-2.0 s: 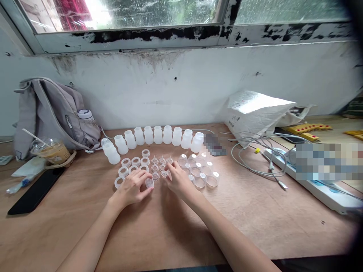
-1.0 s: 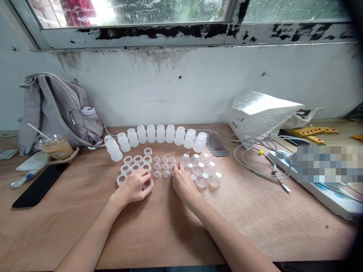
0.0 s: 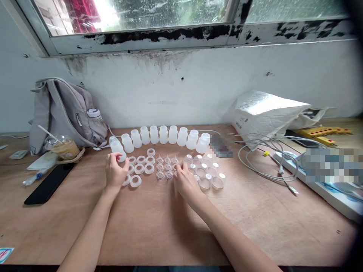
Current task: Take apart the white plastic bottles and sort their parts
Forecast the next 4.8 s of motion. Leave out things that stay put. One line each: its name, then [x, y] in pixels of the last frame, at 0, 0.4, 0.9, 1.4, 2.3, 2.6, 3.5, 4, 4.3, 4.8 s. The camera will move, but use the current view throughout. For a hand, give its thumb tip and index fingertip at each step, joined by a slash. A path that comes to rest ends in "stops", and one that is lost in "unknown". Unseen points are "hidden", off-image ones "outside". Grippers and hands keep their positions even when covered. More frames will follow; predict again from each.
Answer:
white plastic bottle: [119, 152] [117, 151] [120, 150] [164, 185] [161, 193] [161, 192] [164, 194] [164, 193] [162, 196] [162, 198]
clear bottle cap: [113, 141] [113, 141] [116, 136] [170, 161] [168, 168] [167, 167] [168, 167] [169, 167] [167, 169] [170, 172]
white screw ring: [116, 145] [115, 145] [117, 141] [168, 168] [165, 176] [165, 175] [167, 175] [168, 174] [166, 176] [167, 178]
left hand: [128, 159]/[122, 155] [125, 156]/[113, 150] [125, 156]/[121, 153] [165, 184]/[170, 179] [165, 182]/[169, 178] [166, 181]/[168, 178] [169, 180]/[171, 178] [168, 180]/[171, 178] [169, 183]/[170, 178] [171, 183]/[171, 179]
right hand: [177, 175]/[176, 173] [174, 171]/[173, 169] [173, 165]/[171, 162] [170, 164]/[167, 164] [168, 166]/[165, 165] [169, 166]/[165, 164] [171, 166]/[169, 161] [173, 164]/[169, 161] [169, 166]/[167, 163] [163, 173]/[166, 169]

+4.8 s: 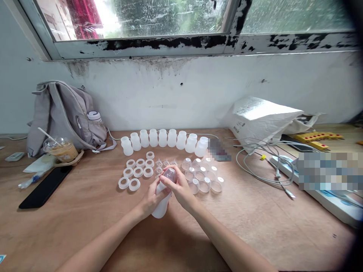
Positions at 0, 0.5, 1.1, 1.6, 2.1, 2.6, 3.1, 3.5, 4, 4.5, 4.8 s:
white plastic bottle: [162, 201] [164, 202] [164, 203] [165, 204] [165, 204] [162, 201] [160, 197] [159, 197] [160, 189] [164, 201] [163, 209]
clear bottle cap: [170, 175] [171, 172] [172, 172] [173, 173] [172, 174] [187, 161] [216, 160] [228, 171] [224, 174] stops
white screw ring: [167, 181] [168, 180] [169, 180] [169, 181] [169, 181] [166, 181] [163, 179] [162, 178] [164, 175] [172, 186] [172, 186]
clear silicone nipple: hidden hidden hidden hidden hidden [167, 175] [164, 174] [162, 173] [165, 171] [175, 182] [174, 179]
left hand: [170, 186]/[170, 182] [172, 185]/[172, 183] [172, 185]/[172, 186] [175, 188]/[173, 185] [174, 187]/[174, 186] [165, 183]/[169, 186] [165, 181]/[166, 183] [165, 180]/[164, 182] [170, 190]/[165, 179] [176, 205]/[175, 193] [167, 207]/[178, 202]
right hand: [162, 176]/[165, 172] [167, 169]/[166, 170] [167, 167]/[168, 169] [169, 168]/[169, 171] [170, 167]/[169, 171] [193, 154]/[189, 154] [214, 160]/[215, 154] [224, 170]/[225, 166] [192, 171]/[190, 167] [166, 180]/[173, 187] [168, 184]/[168, 181]

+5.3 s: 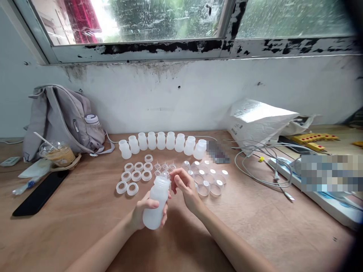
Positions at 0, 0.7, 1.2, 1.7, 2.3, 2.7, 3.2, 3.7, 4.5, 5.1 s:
white plastic bottle: [156, 206] [160, 204] [162, 207] [136, 176] [113, 157] [116, 156] stops
white screw ring: [162, 183] [169, 185] [172, 185] [167, 186] [159, 201] [159, 202] [159, 189] [154, 196] [147, 192] [145, 189]
clear silicone nipple: [164, 175] [171, 178] [174, 178] [171, 180] [161, 196] [161, 198] [162, 187] [160, 194] [168, 191] [169, 191]
left hand: [157, 205]/[169, 197] [167, 204]/[171, 198] [169, 208]/[175, 201] [137, 170]/[147, 168] [120, 158]/[114, 153] [117, 158]/[107, 153] [156, 196]/[161, 181] [157, 199]/[162, 188] [153, 195]/[150, 192] [149, 191]/[147, 190]
right hand: [174, 176]/[172, 177] [174, 175]/[171, 176] [175, 173]/[170, 172] [173, 175]/[169, 175] [160, 193]/[157, 195] [159, 202]/[157, 196] [162, 190]/[161, 187] [165, 196]/[161, 194] [170, 194]/[165, 190] [168, 192]/[166, 189]

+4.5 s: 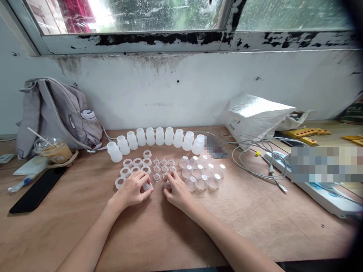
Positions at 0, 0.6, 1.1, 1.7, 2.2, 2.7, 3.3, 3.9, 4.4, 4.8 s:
white screw ring: [147, 186] [145, 183] [144, 181] stops
white screw ring: [146, 170] [146, 170] [146, 170] [146, 170] [146, 170] [148, 171] [148, 173] [160, 179] stops
clear silicone nipple: hidden hidden hidden hidden [173, 178] [174, 177] [173, 177] [166, 178] [163, 179] [164, 180]
left hand: [152, 189]/[149, 187] [148, 185]/[146, 185] [147, 182]/[147, 176] [152, 182]/[151, 168] [149, 180]/[149, 170] [148, 179]/[148, 174] [149, 178]/[148, 177] [157, 186]/[157, 183] [158, 185]/[157, 182] [160, 186]/[158, 172]
right hand: [169, 188]/[164, 184] [167, 187]/[165, 183] [168, 186]/[164, 183] [167, 186]/[163, 181] [171, 179]/[167, 173] [181, 175]/[174, 174] [176, 177]/[172, 177] [168, 172]/[170, 176] [163, 180]/[165, 176] [167, 183]/[163, 181]

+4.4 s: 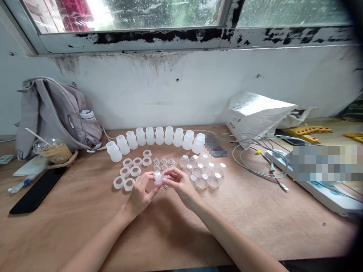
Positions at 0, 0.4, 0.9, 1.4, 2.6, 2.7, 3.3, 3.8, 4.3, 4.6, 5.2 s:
white screw ring: [158, 178] [159, 180] [160, 185] [161, 183] [159, 181] [159, 181] [159, 184] [159, 182] [163, 183] stops
left hand: [158, 185]/[157, 181] [160, 186]/[158, 172] [162, 192]/[160, 178] [161, 190]/[161, 176] [157, 183]/[156, 181] [158, 183]/[156, 182] [158, 185]/[158, 184] [158, 185]/[158, 182] [161, 189]/[164, 182] [161, 189]/[163, 182] [161, 186]/[162, 181]
right hand: [163, 180]/[165, 175] [167, 182]/[164, 181] [162, 181]/[163, 177] [162, 180]/[161, 178] [161, 183]/[161, 182] [162, 182]/[159, 180] [163, 183]/[161, 187] [163, 184]/[160, 184] [166, 185]/[166, 184] [166, 184]/[168, 185] [165, 183]/[164, 182]

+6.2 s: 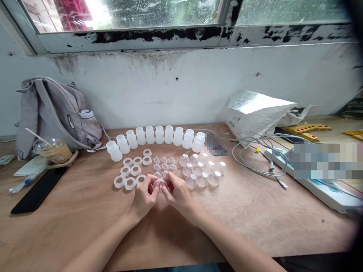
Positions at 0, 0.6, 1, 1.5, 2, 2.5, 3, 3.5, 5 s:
white plastic bottle: [115, 151] [115, 151] [115, 151] [115, 151] [115, 151] [114, 151] [112, 152] [145, 174] [149, 181]
white screw ring: [160, 183] [152, 181] [149, 185] [149, 186] [152, 180] [151, 182] [151, 183] [164, 170] [165, 174]
clear silicone nipple: [160, 181] [157, 182] [152, 186] [152, 189] [157, 181] [156, 182] [155, 183] [170, 171] [170, 173]
left hand: [160, 184]/[159, 184] [150, 175]/[159, 177] [154, 178]/[156, 184] [151, 176]/[154, 182] [121, 159]/[110, 156] [121, 156]/[112, 151] [119, 156]/[109, 153] [141, 181]/[141, 167] [144, 176]/[152, 178]
right hand: [164, 184]/[167, 188] [160, 181]/[163, 188] [156, 189]/[161, 195] [156, 191]/[161, 198] [161, 182]/[164, 190] [160, 183]/[162, 191] [159, 184]/[163, 192] [172, 171]/[169, 171] [169, 179]/[169, 170]

